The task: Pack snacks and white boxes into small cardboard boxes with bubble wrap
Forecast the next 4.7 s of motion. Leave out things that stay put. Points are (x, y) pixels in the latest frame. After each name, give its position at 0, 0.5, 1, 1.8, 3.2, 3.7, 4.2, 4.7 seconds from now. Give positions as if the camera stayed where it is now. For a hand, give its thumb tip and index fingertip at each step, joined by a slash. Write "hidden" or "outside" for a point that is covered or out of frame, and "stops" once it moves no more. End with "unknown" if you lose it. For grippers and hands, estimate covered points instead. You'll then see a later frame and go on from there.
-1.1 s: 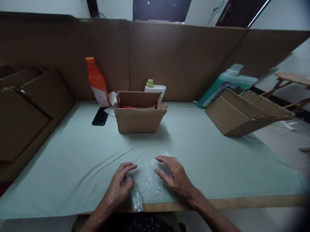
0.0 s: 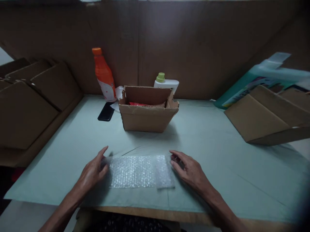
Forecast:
small cardboard box with red snack packets: (148, 111) (148, 111) (148, 111) (148, 111) (148, 111) (148, 111) (150, 109) (144, 133)
bubble wrap strip: (139, 171) (139, 172) (142, 189) (135, 169) (137, 170) (138, 181) (176, 159) (160, 118)
left hand: (105, 163)/(106, 146) (102, 161)/(108, 145) (140, 147)/(144, 139) (126, 179)/(127, 161) (129, 183)/(133, 167) (129, 182)/(129, 156) (127, 114)/(133, 102) (115, 150)/(127, 144)
right hand: (171, 160)/(167, 152) (164, 166)/(159, 165) outside/(160, 231) (149, 204)/(141, 196) (148, 184)/(143, 177) (147, 181)/(145, 179) (183, 154)/(181, 152) (164, 107)/(162, 99)

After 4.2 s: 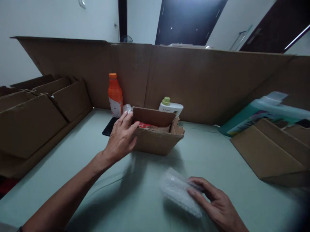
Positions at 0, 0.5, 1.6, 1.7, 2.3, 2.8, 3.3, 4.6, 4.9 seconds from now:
small cardboard box with red snack packets: (155, 132) (148, 158) (149, 148) (161, 152) (135, 174) (172, 171) (200, 182) hidden hidden
bubble wrap strip: (180, 192) (162, 141) hidden hidden (118, 176) (149, 167) (179, 169) hidden hidden
left hand: (133, 135)/(140, 125) (118, 174)/(131, 169) unknown
right hand: (189, 188)/(186, 184) (172, 137)/(169, 129) (164, 171)/(166, 160) (176, 177)/(176, 172) (162, 219)/(172, 173) unknown

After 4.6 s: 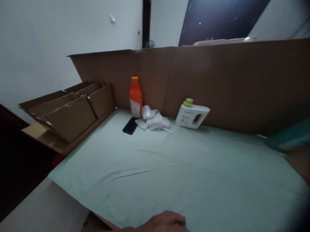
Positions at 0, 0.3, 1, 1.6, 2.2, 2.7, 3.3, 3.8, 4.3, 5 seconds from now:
small cardboard box with white and purple packs: (68, 119) (68, 119) (65, 123) (117, 165) (180, 146) (179, 143) (177, 140) (172, 141) stops
bubble wrap strip: hidden hidden hidden hidden hidden (141, 118) (108, 134) (115, 176) (136, 192) (136, 178)

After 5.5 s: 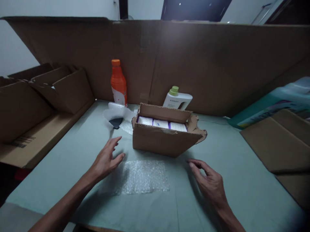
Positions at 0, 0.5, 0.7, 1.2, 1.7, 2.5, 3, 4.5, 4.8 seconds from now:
small cardboard box with white and purple packs: (164, 133) (164, 141) (150, 132) stops
bubble wrap strip: (140, 177) (140, 177) (140, 177) (140, 177) (137, 183) (130, 203) (131, 223) (156, 121) (151, 122)
left hand: (122, 152)/(122, 137) (135, 167)/(134, 147) (127, 148)/(126, 138) (119, 152)/(116, 134) (119, 186)/(127, 181) (103, 190)/(108, 175) (100, 200)/(111, 200) (137, 118)/(137, 120) (129, 142)/(120, 126)
right hand: (189, 163)/(185, 162) (177, 159)/(178, 156) (166, 153)/(166, 146) (173, 154)/(173, 145) (170, 189)/(164, 178) (158, 188)/(160, 183) (169, 204)/(155, 192) (181, 112)/(177, 119) (175, 141)/(175, 130)

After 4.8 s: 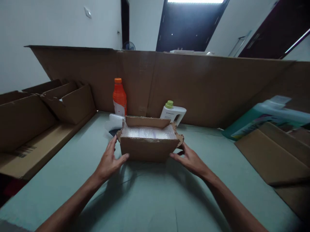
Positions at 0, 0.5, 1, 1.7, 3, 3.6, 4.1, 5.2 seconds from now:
small cardboard box with white and purple packs: (148, 140) (129, 160) (135, 149) (171, 159) (259, 153) stops
bubble wrap strip: (148, 133) (129, 156) (135, 147) (177, 153) hidden hidden hidden hidden
long bubble wrap strip: (112, 127) (112, 127) (112, 127) (112, 127) (112, 127) (125, 126) (147, 125) (147, 125)
left hand: (128, 152)/(120, 136) (103, 173)/(101, 160) (116, 164)/(112, 152) (149, 172)/(139, 155) (156, 179)/(161, 169) (105, 136)/(105, 130) (102, 117)/(96, 104) (10, 219)/outside
right hand: (171, 152)/(171, 141) (151, 181)/(150, 165) (162, 175)/(163, 164) (189, 193)/(192, 165) (180, 148)/(183, 142) (137, 137)/(136, 132) (160, 138)/(162, 134) (132, 168)/(130, 157)

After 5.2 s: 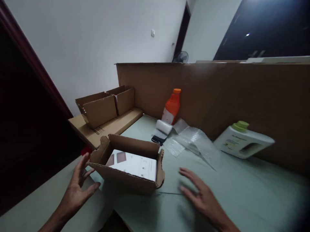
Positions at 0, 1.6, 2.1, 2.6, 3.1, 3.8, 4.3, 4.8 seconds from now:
long bubble wrap strip: (200, 144) hidden outside outside outside (183, 219) (185, 224) (184, 224)
small cardboard box with a white product box: (128, 166) (229, 181) (218, 173) (219, 173) (209, 157) stops
left hand: (97, 176)/(85, 155) (175, 168)/(181, 160) (175, 168)/(180, 162) (181, 180)/(182, 161) (177, 170)/(170, 153) (160, 203)/(154, 179) (161, 208)/(167, 202) (149, 194)/(149, 181)

